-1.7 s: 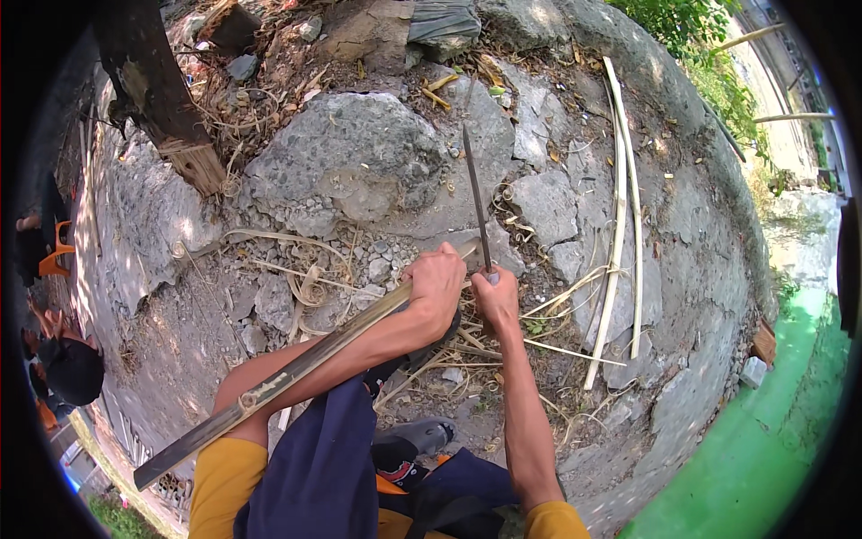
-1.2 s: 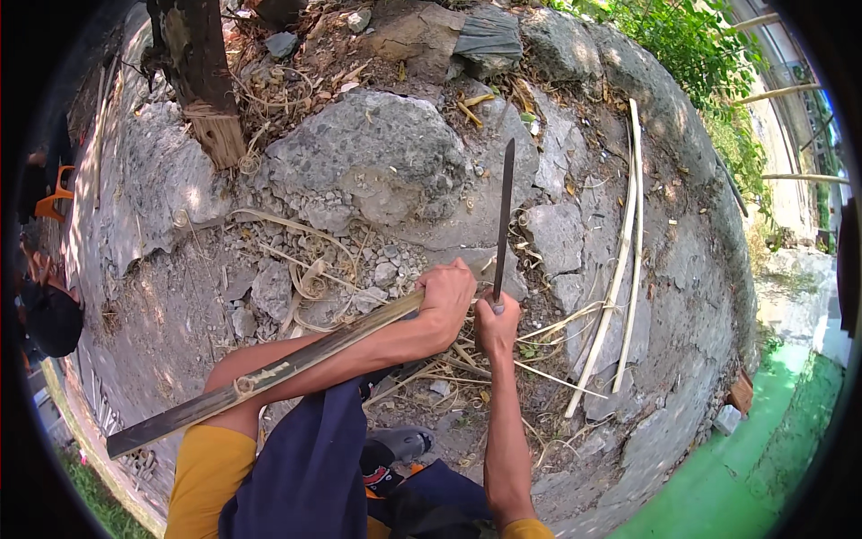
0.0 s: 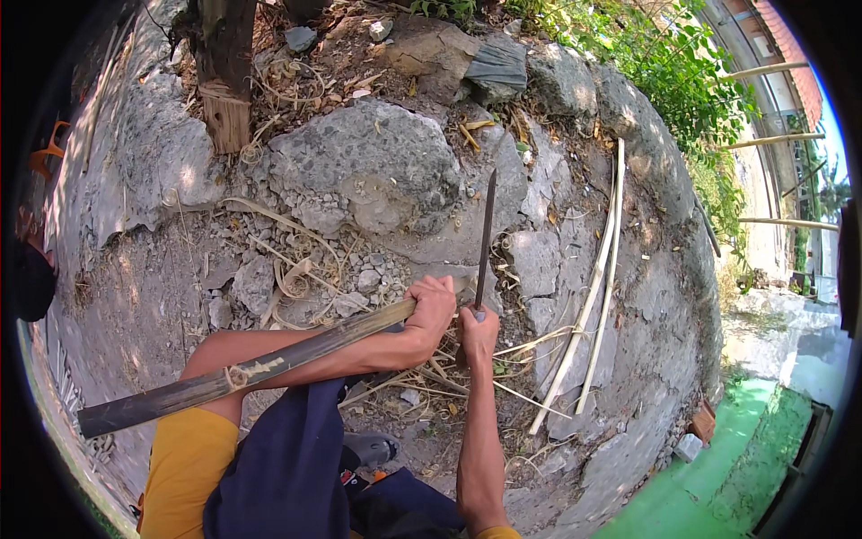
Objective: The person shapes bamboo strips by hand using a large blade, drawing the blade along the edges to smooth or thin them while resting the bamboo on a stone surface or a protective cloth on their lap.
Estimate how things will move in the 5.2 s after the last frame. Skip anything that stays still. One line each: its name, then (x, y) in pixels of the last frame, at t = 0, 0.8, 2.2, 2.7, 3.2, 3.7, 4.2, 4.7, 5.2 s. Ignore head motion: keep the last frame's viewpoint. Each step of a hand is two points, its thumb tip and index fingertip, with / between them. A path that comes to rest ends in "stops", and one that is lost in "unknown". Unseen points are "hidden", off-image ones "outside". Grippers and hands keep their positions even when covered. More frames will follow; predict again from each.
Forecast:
machete with dark blade: (485, 245) (481, 249) (475, 268) (465, 272) (462, 279) (461, 282) (462, 283) (492, 275) (485, 254)
pointed bamboo strip with dark skin: (290, 358) (285, 350) (287, 317) (280, 311) (282, 309) (280, 311) (279, 310) (289, 335) (284, 334)
right hand: (463, 306)/(463, 311) (456, 306)/(456, 312) (459, 324)/(460, 329) (447, 333)/(448, 336) (443, 339)/(446, 342) (444, 344)/(446, 345) (442, 348)/(445, 350) (454, 336)/(457, 342) (448, 315)/(449, 320)

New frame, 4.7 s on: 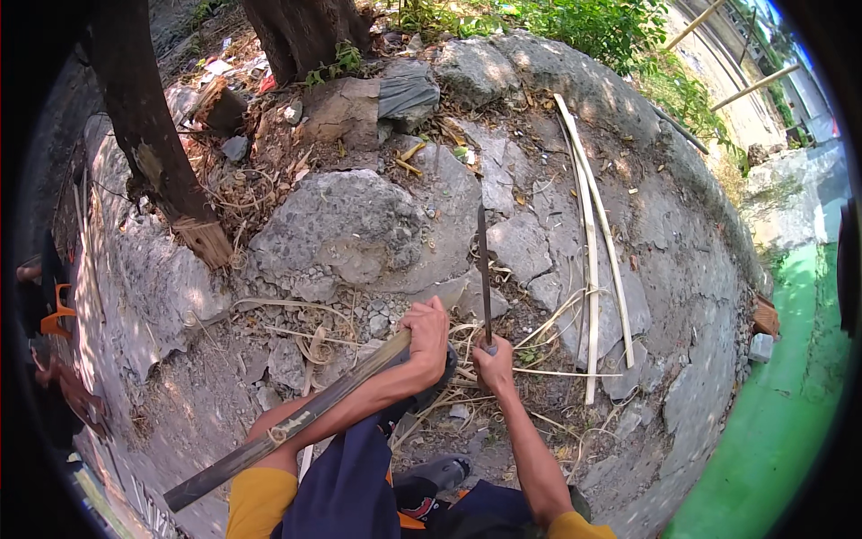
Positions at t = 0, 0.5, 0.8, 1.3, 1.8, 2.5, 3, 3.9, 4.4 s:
machete with dark blade: (485, 278) (470, 262) (469, 255) (464, 259) (469, 253) (465, 259) (660, 385) outside outside
pointed bamboo strip with dark skin: (327, 398) (324, 398) (323, 395) (320, 388) (320, 386) (320, 383) (377, 511) outside outside
left hand: (420, 305)/(418, 306) (421, 306)/(418, 307) (422, 305)/(420, 305) (426, 305)/(422, 304) (421, 305)/(419, 304) (431, 305)/(428, 301) (512, 489)/(454, 492) outside outside
right hand: (474, 346)/(479, 349) (461, 329)/(464, 333) (462, 325)/(464, 329) (459, 318)/(461, 321) (459, 319)/(461, 322) (463, 320)/(466, 323) (593, 443)/(595, 444) outside outside

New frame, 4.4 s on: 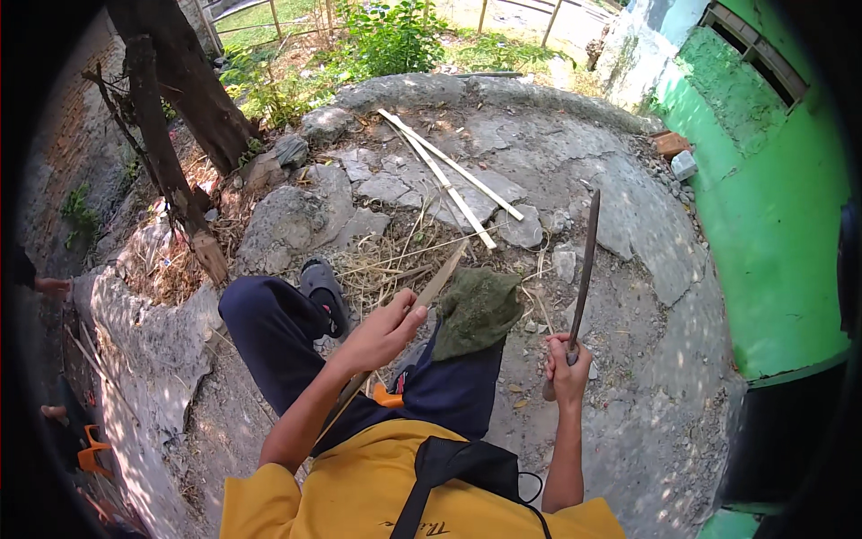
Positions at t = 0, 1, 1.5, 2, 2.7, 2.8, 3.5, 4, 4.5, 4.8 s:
machete with dark blade: (585, 283) (393, 297) (411, 278) (415, 276) (419, 271) (420, 269) (417, 294) (424, 275) (420, 269) (420, 265)
pointed bamboo strip with dark skin: (384, 340) (400, 352) (404, 354) (407, 352) (399, 364) stops
left hand: (423, 305)/(415, 315) (419, 344)/(401, 339) (427, 340)/(405, 340) (428, 336)/(407, 337) (422, 331)/(424, 345) (409, 325)/(428, 343) (431, 351)/(416, 348) (424, 360)/(415, 349) stops
right hand: (552, 337)/(549, 337) (453, 336)/(463, 314) (461, 329)/(467, 315) (462, 320)/(470, 308) (463, 323)/(468, 314) (461, 322)/(467, 312) (464, 336)/(472, 325) (468, 320)/(475, 314) (459, 321)/(466, 315) (460, 315)/(466, 307)

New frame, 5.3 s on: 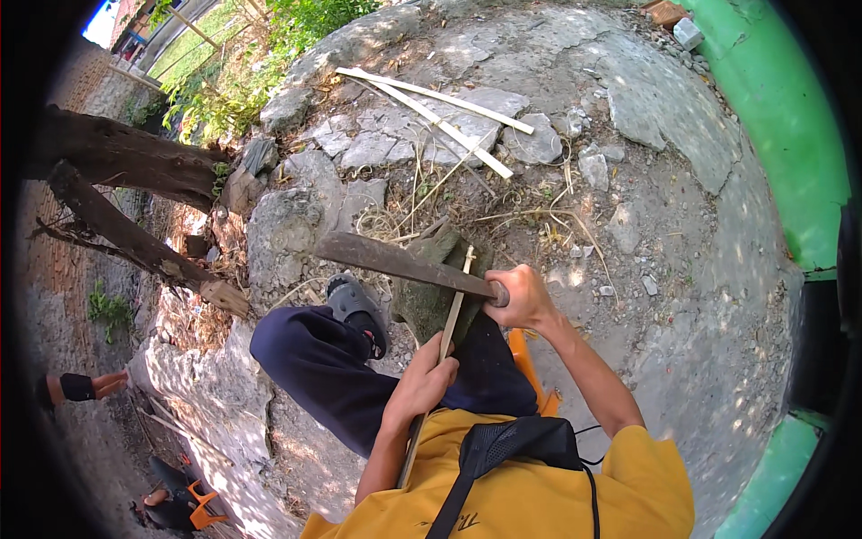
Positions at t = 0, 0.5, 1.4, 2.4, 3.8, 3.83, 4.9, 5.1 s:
machete with dark blade: (412, 267) (422, 241) (406, 258) (425, 256) (435, 239) (434, 242) (422, 245) (418, 243)
right hand: (487, 301)/(489, 286) (487, 280)/(488, 263) (482, 288)/(482, 272) (495, 295)/(501, 284) (496, 291)/(502, 276) (496, 293)/(501, 279) (488, 289)/(486, 273) (485, 282)/(487, 270)

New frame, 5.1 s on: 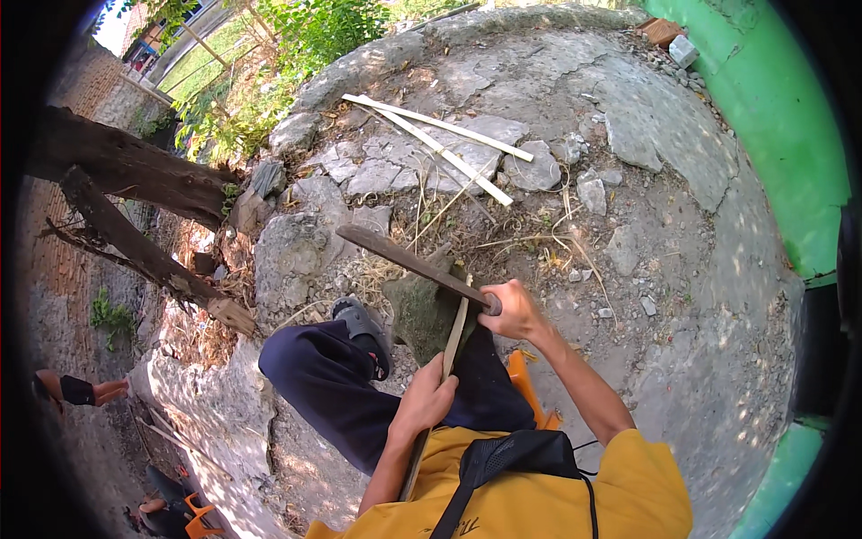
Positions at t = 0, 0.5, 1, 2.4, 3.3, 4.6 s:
machete with dark blade: (420, 267) (413, 261) (437, 225) (496, 284) stops
pointed bamboo strip with dark skin: (438, 388) (434, 386) (434, 386) (128, 297) (337, 154) (335, 155)
left hand: (454, 373)/(450, 365) (448, 370)/(445, 360) (444, 376)/(441, 369) (111, 220)/(105, 195) (344, 156)/(358, 162) (419, 238)/(397, 261)
right hand: (484, 304)/(486, 293) (476, 306)/(474, 289) (481, 272)/(490, 263) (466, 263)/(455, 223) (440, 287)/(440, 289) (404, 292)/(419, 305)

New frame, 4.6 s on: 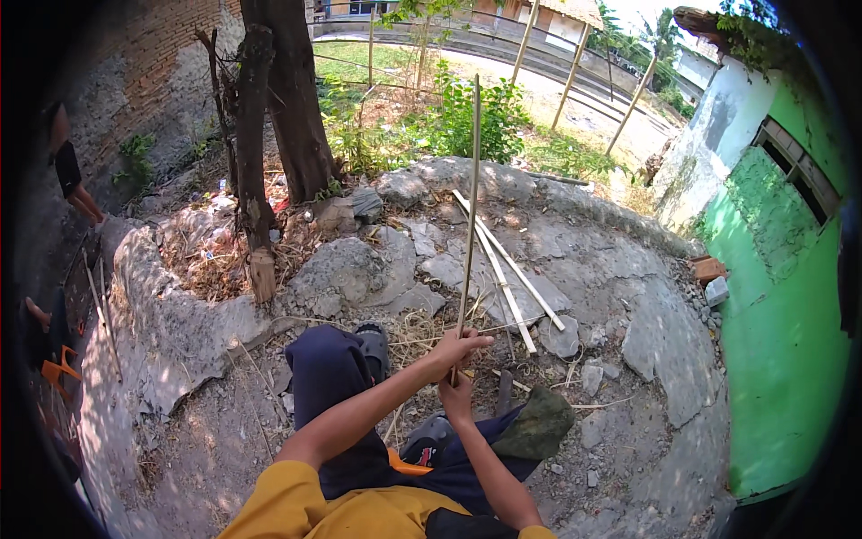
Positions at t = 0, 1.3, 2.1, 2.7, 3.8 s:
pointed bamboo strip with dark skin: (470, 243) (484, 244) (471, 249) (468, 251) (394, 210)
left hand: (491, 335)/(465, 341) (482, 342)/(463, 358) (488, 339)/(463, 341) (487, 343)/(461, 344) (389, 240)/(372, 266)
right hand: (440, 367)/(443, 383) (432, 372)/(431, 389) (441, 368)/(443, 383) (435, 372)/(437, 384) (514, 432)/(517, 431)

